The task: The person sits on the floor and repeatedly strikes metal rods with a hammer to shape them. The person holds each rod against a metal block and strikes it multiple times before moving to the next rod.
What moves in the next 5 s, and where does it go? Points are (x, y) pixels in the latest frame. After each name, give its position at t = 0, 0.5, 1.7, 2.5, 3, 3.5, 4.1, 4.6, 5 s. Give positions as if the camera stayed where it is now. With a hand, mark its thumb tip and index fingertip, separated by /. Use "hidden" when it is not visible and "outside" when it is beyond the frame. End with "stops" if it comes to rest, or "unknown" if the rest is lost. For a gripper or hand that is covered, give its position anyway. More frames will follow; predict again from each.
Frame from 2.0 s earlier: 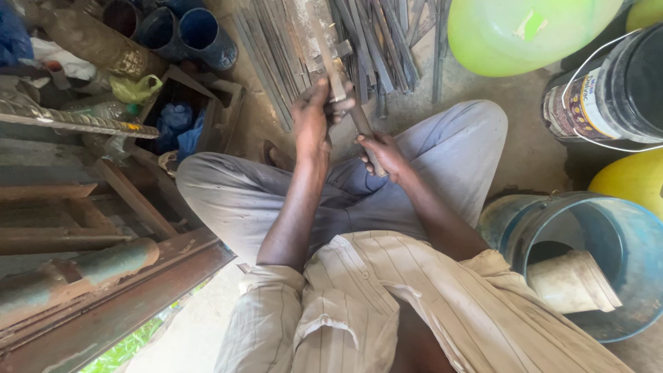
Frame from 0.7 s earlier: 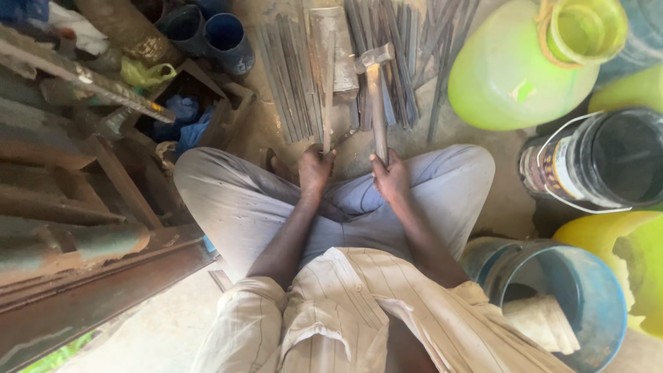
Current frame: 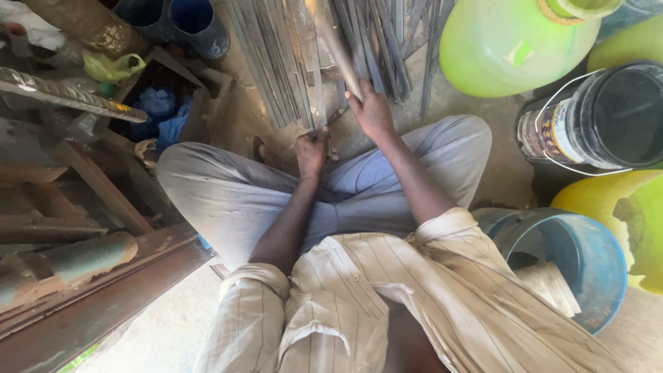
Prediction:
wooden-handled hammer: (334, 44) (334, 45) (349, 76) (350, 80) (349, 76) (353, 77) (351, 66) (367, 47) (341, 35)
flat metal strip: (317, 75) (317, 79) (299, 60) (298, 113) (299, 90) (303, 88) (312, 57) (317, 69) (314, 62)
left hand: (327, 129)/(330, 139) (325, 133)/(329, 142) (272, 108)/(272, 111) (312, 125)/(301, 121) (312, 125)/(308, 134) (310, 123)/(310, 123) (323, 99)/(320, 98) (326, 106)/(330, 116) (323, 108)/(321, 115)
right hand: (348, 96)/(358, 81) (346, 85)/(357, 79) (356, 120)/(358, 124) (356, 121)/(359, 124) (355, 120)/(356, 124) (357, 122)/(357, 127) (356, 120)/(358, 115) (359, 91)/(375, 71) (347, 79)/(357, 73)

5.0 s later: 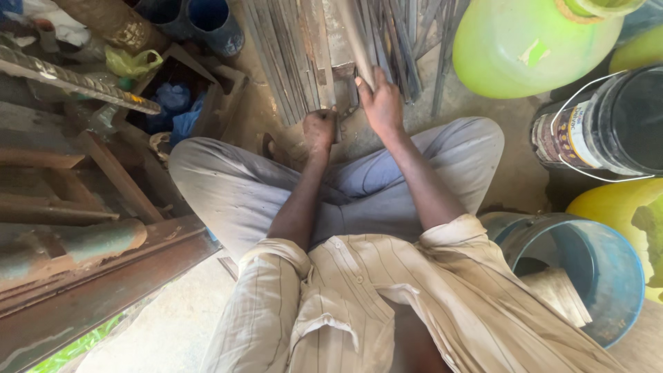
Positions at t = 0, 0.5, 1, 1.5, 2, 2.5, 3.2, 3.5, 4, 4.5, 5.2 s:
wooden-handled hammer: (354, 36) (357, 41) (363, 74) (362, 75) (362, 73) (376, 43) (353, 47) (356, 63) (376, 38) (393, 42) (387, 49)
flat metal strip: (326, 62) (325, 68) (327, 62) (339, 53) (336, 53) (331, 104) (327, 103) (326, 90) (326, 45) (333, 54) (323, 57)
left hand: (334, 109)/(331, 115) (334, 115)/(329, 121) (327, 92)/(338, 100) (331, 66)/(341, 78) (339, 81)/(342, 88) (336, 161)/(335, 169) (333, 160)/(331, 168) (332, 153)/(324, 159) (324, 100)/(325, 105) (327, 115)/(325, 120) (320, 122)/(315, 130)
right hand: (359, 80)/(369, 74) (364, 83)/(376, 75) (370, 121)/(377, 121) (368, 120)/(378, 116) (368, 119)/(378, 113) (371, 88)/(380, 71) (359, 92)/(368, 86) (366, 110)/(373, 106) (372, 86)/(387, 66) (385, 87)/(394, 73) (382, 94)/(390, 81)

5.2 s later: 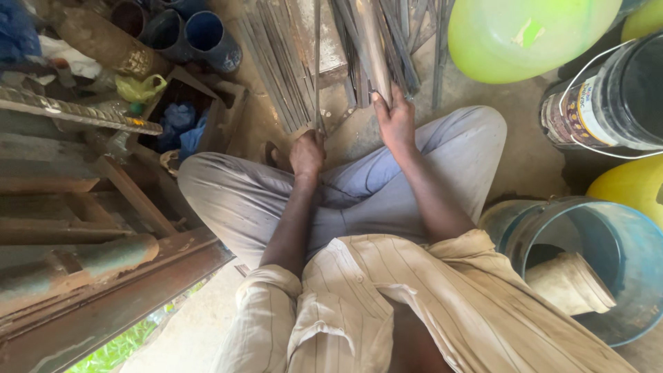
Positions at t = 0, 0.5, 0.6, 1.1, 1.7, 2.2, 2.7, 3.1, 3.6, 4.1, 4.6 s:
wooden-handled hammer: (374, 50) (349, 53) (342, 66) (350, 83) (337, 74) (344, 87) (345, 90) (344, 88) (341, 93) (365, 51) (338, 58)
flat metal strip: hidden hidden hidden hidden hidden hidden hidden hidden (271, 68) (327, 103) (325, 113)
left hand: (319, 129)/(316, 136) (328, 106)/(337, 119) (327, 108)/(336, 121) (306, 118)/(317, 129) (397, 69)/(392, 65) (279, 124)/(279, 126) (291, 123)/(280, 119) (292, 125)/(286, 123) (291, 124)/(290, 122) (337, 157)/(339, 162) (334, 165)/(333, 172)
right hand: (374, 95)/(381, 81) (362, 104)/(373, 90) (358, 110)/(368, 99) (355, 122)/(353, 128) (354, 124)/(355, 135) (351, 125)/(354, 134) (354, 130)/(355, 138) (355, 128)/(354, 137) (351, 129)/(348, 133) (364, 111)/(367, 111) (350, 101)/(361, 93)

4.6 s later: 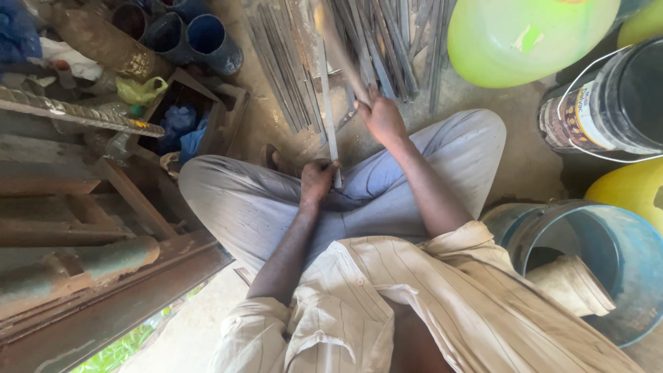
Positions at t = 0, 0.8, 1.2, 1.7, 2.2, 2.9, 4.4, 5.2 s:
wooden-handled hammer: (343, 57) (354, 78) (357, 80) (356, 80) (357, 79) (358, 76) (358, 54) (361, 73)
flat metal strip: (328, 112) (328, 104) (327, 56) (326, 47) (327, 54) (315, 88) (316, 46) (318, 32)
left hand: (337, 163)/(336, 171) (336, 151)/(333, 154) (328, 83)/(340, 93) (321, 68)/(341, 82) (328, 78)/(342, 84) (324, 148)/(336, 153) (328, 87)/(337, 100) (318, 57)/(333, 69)
right hand: (354, 100)/(364, 92) (365, 119)/(374, 112) (365, 120)/(369, 120) (365, 119)/(369, 120) (365, 120)/(369, 121) (366, 120)/(367, 122) (369, 108)/(375, 96) (368, 118)/(369, 120)

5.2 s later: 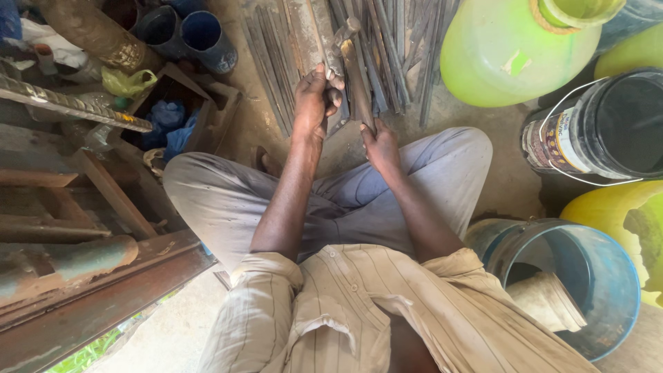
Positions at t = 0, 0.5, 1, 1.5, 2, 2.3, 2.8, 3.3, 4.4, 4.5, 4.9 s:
wooden-handled hammer: (357, 83) (352, 81) (340, 67) (359, 84) (354, 83) (356, 81) (356, 84) (357, 85) (358, 88) (357, 88) (368, 66)
flat metal strip: (319, 39) (322, 89) (319, 95) (302, 62) (299, 133) (318, 130) (314, 117) (310, 77) (335, 83) (331, 87) (320, 65)
left hand: (318, 64)/(331, 77) (328, 135)/(332, 147) (326, 142)/(327, 156) (282, 112)/(276, 110) (284, 95)/(282, 97) (319, 128)/(313, 125) (322, 150)/(320, 150) (313, 98)/(314, 104) (334, 102)/(345, 107) (333, 112)/(342, 113) (330, 94)/(331, 104)
right hand: (361, 127)/(362, 129) (359, 125)/(364, 120) (350, 110)/(359, 101) (364, 127)/(364, 131) (362, 125)/(361, 132) (361, 124)/(361, 131) (361, 124)/(360, 129) (360, 124)/(359, 129) (361, 123)/(359, 130) (360, 124)/(360, 126) (362, 109)/(378, 88)

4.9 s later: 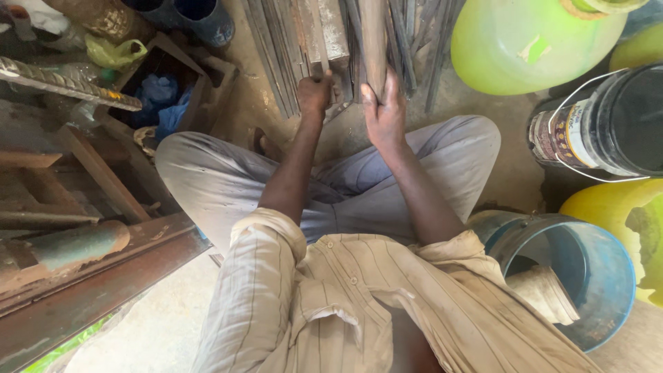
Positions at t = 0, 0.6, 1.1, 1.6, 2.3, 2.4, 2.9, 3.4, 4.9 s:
wooden-handled hammer: (374, 41) (364, 41) (362, 41) (356, 64) (357, 64) (356, 65) (347, 46) (354, 50) (348, 87)
flat metal strip: (320, 39) (322, 60) (324, 66) (321, 43) (332, 43) (329, 39) (322, 71) (318, 63) hidden
left hand: (330, 73)/(330, 84) (334, 105)/(330, 111) (328, 103)/(336, 112) (317, 64)/(335, 76) (322, 50)/(345, 65) (329, 61)/(343, 71) (330, 119)/(330, 130) (324, 118)/(329, 126) (283, 112)/(278, 108)
right hand: (366, 89)/(384, 67) (359, 76)/(373, 55) (364, 88)/(368, 85) (359, 110)/(361, 115) (358, 111)/(360, 113) (358, 112)/(360, 115) (353, 106)/(362, 94) (358, 105)/(359, 106) (346, 135)/(349, 140)

